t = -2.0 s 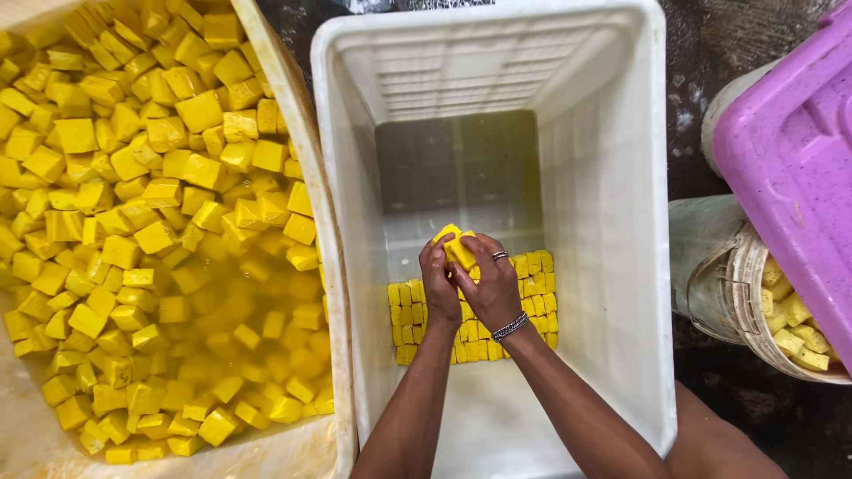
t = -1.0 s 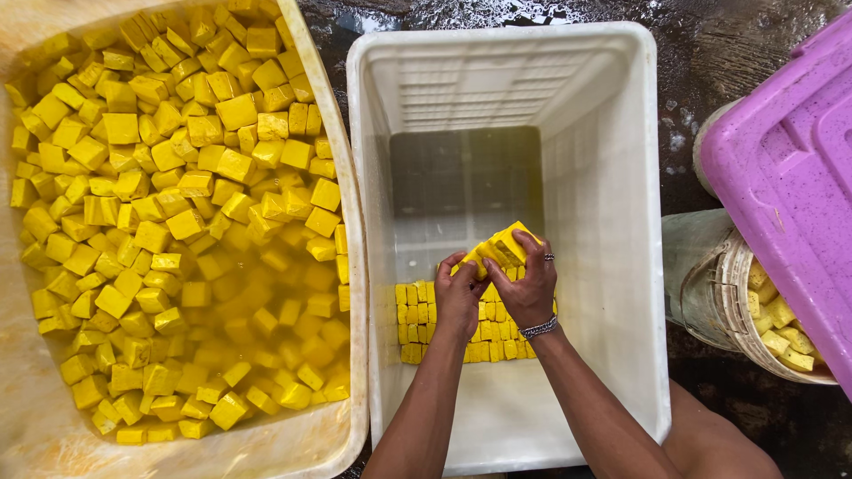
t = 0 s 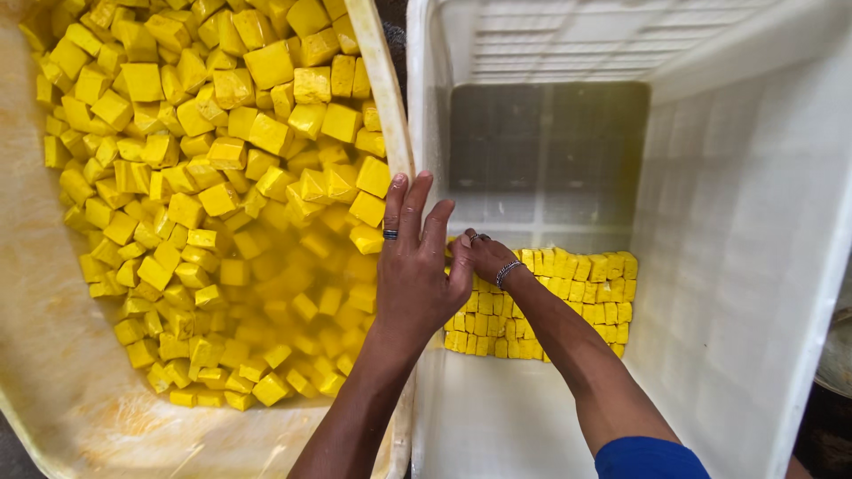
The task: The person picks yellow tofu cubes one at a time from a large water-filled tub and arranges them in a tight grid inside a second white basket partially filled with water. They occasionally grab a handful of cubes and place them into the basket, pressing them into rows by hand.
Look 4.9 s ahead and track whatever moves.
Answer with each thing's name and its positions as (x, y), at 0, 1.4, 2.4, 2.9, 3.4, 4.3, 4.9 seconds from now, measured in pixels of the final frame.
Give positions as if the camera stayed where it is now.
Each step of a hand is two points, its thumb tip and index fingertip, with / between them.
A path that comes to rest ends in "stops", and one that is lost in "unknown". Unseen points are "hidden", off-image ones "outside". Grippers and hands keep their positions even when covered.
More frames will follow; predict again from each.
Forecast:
stack of yellow tofu cubes: (459, 247) (502, 260) hidden hidden hidden hidden hidden
yellow tofu cube: hidden hidden hidden hidden (241, 309) (456, 228) (494, 221)
left hand: (458, 241)/(446, 206) (453, 244)/(446, 211) (455, 234)/(434, 181) (455, 212)/(443, 164) (462, 211)/(450, 178) (426, 240)/(419, 220) (497, 270)/(479, 244)
right hand: (447, 256)/(441, 240) (527, 273)/(522, 245) (363, 221)/(344, 210) (283, 290)/(278, 285) (247, 309)/(246, 293) (438, 220)/(455, 204) (486, 223)/(492, 208)

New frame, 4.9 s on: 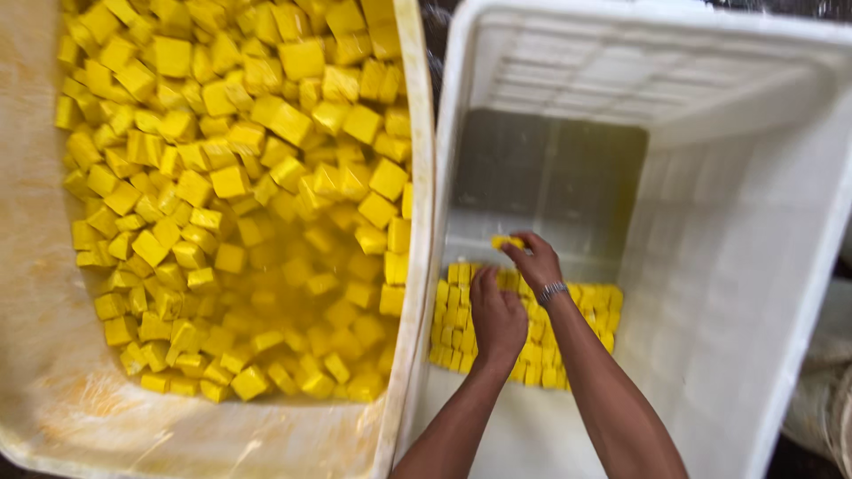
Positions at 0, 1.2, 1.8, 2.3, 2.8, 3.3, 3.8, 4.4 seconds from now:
stack of yellow tofu cubes: hidden hidden hidden hidden hidden (361, 87) (347, 89) (352, 153)
handful of yellow tofu cubes: hidden hidden hidden hidden hidden hidden (340, 171) (324, 183)
left hand: (510, 287)/(495, 262) (490, 252)/(458, 248) (511, 274)/(481, 239) (378, 399)/(367, 359) (297, 180)/(277, 170) (364, 145)/(306, 142) (338, 173)/(315, 167) (326, 188)/(311, 173)
right hand: (499, 244)/(505, 231) (439, 266)/(446, 244) (526, 271)/(524, 243) (533, 180)/(531, 154) (383, 152)/(374, 126) (372, 107)/(380, 63) (352, 115)/(343, 70) (344, 168)/(358, 133)

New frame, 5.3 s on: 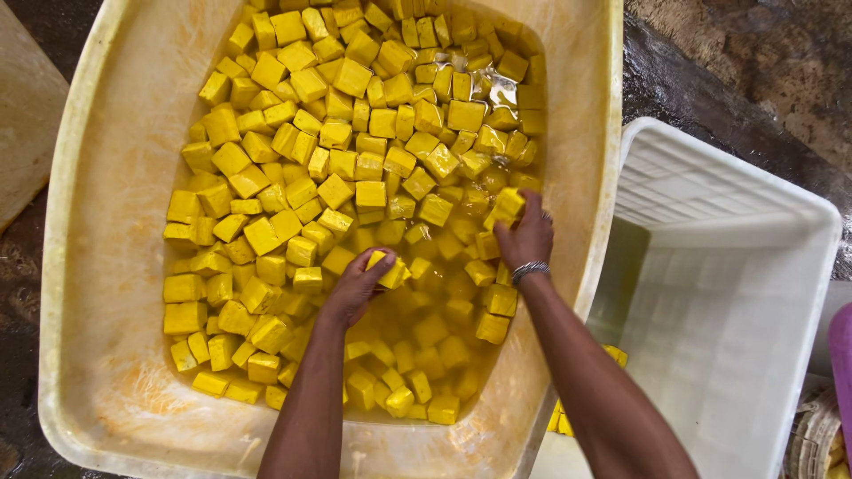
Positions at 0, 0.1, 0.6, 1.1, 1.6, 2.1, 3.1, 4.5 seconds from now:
stack of yellow tofu cubes: (505, 209) (495, 226) (474, 231) (472, 230) (722, 334) (604, 329) (614, 347) (614, 347)
handful of yellow tofu cubes: (387, 269) (370, 266) (405, 291) (408, 309) (388, 327) (603, 353) (605, 351) (670, 403)
left hand: (389, 256)/(393, 255) (365, 257)/(373, 252) (414, 302)/(407, 282) (413, 317)/(397, 293) (393, 331)/(389, 310) (611, 375)/(580, 323) (579, 333)/(590, 327) (629, 385)/(649, 386)
right hand: (499, 223)/(522, 191) (490, 243)/(508, 211) (467, 260)/(478, 219) (461, 245)/(488, 206) (705, 367)/(759, 296) (613, 341)/(597, 320) (614, 371)/(620, 343) (655, 421)/(711, 409)

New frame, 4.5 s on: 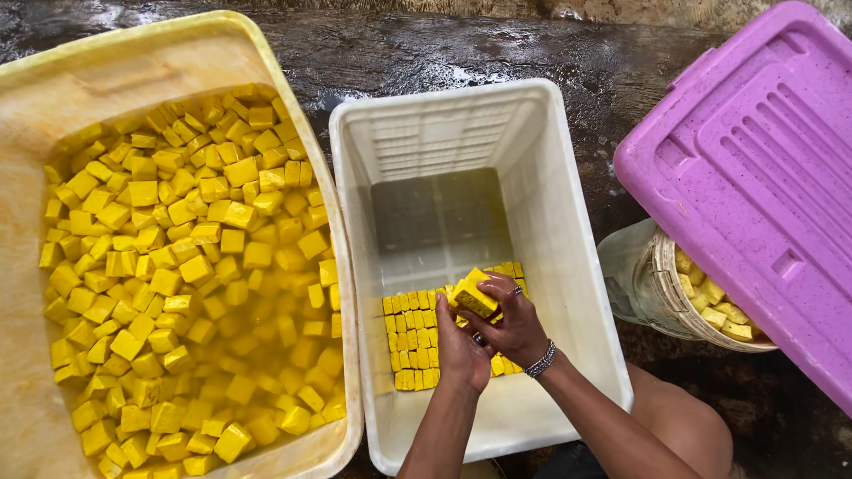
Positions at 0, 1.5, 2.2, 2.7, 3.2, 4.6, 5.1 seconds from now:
handful of yellow tofu cubes: (474, 294) (459, 282) hidden hidden hidden hidden hidden
stack of yellow tofu cubes: hidden hidden hidden hidden (292, 232) (243, 240) (271, 246)
handful of yellow tofu cubes: hidden hidden hidden hidden hidden (224, 314) (274, 344)
left hand: (437, 298)/(470, 290) (398, 298)/(390, 292) (391, 277)/(385, 266) (247, 360)/(242, 358) (258, 347)/(233, 341) (233, 324)/(217, 301) (274, 357)/(269, 344)
right hand: (466, 316)/(487, 281) (465, 294)/(445, 278) (383, 218)/(370, 204) (331, 263)/(345, 250) (302, 240)/(309, 221) (259, 255)/(251, 226) (286, 260)/(281, 232)

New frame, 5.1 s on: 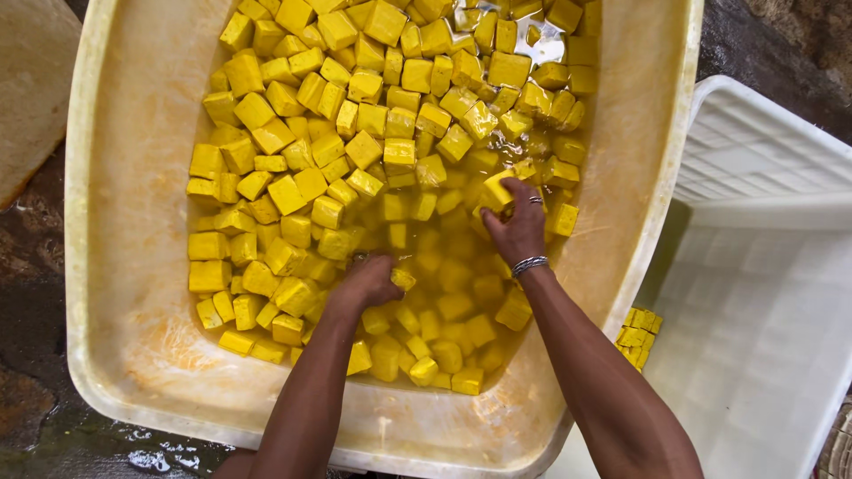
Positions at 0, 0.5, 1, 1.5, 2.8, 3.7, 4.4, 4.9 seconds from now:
stack of yellow tofu cubes: (497, 194) (477, 206) (516, 215) (611, 274) (626, 318) stops
handful of yellow tofu cubes: (401, 278) (404, 277) (437, 299) outside outside outside outside outside
left hand: (399, 294)/(392, 274) (404, 293)/(402, 263) (417, 301)/(417, 271) (649, 313)/(613, 254) (689, 337)/(645, 269) (645, 404)/(660, 382) (473, 305)/(470, 275) (573, 372)/(568, 336)
right hand: (483, 210)/(506, 180) (493, 230)/(467, 195) (511, 243)/(545, 188) (609, 293)/(633, 256) (655, 374)/(711, 338) (664, 452)/(720, 436) (724, 475)/(753, 429) (715, 472)/(751, 417)

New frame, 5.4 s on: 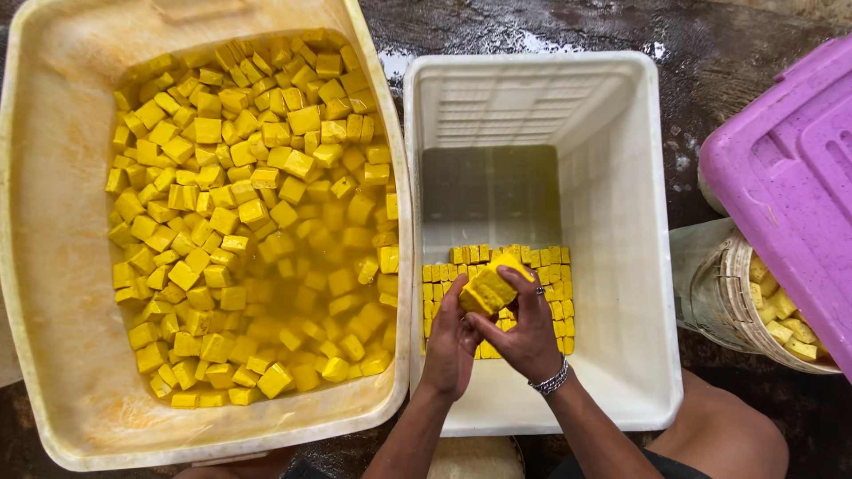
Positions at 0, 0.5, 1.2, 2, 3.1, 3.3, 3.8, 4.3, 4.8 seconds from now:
handful of yellow tofu cubes: (494, 286) (460, 209) (436, 224) (437, 230) (437, 228) (437, 228) (437, 228) hidden hidden
left hand: (446, 297)/(468, 275) (426, 221)/(398, 206) (420, 229)/(392, 222) (426, 230)/(392, 221) (433, 226)/(397, 212) (433, 228)/(397, 215) (436, 220)/(398, 203) (414, 235)/(400, 223) (315, 307)/(299, 310)
right hand: (472, 318)/(502, 269) (453, 248)/(453, 218) (438, 258)/(419, 254) (426, 265)/(421, 251) (450, 253)/(465, 235) (452, 270)/(467, 248) (478, 248)/(498, 245) (369, 224)/(358, 216) (391, 267)/(388, 261)

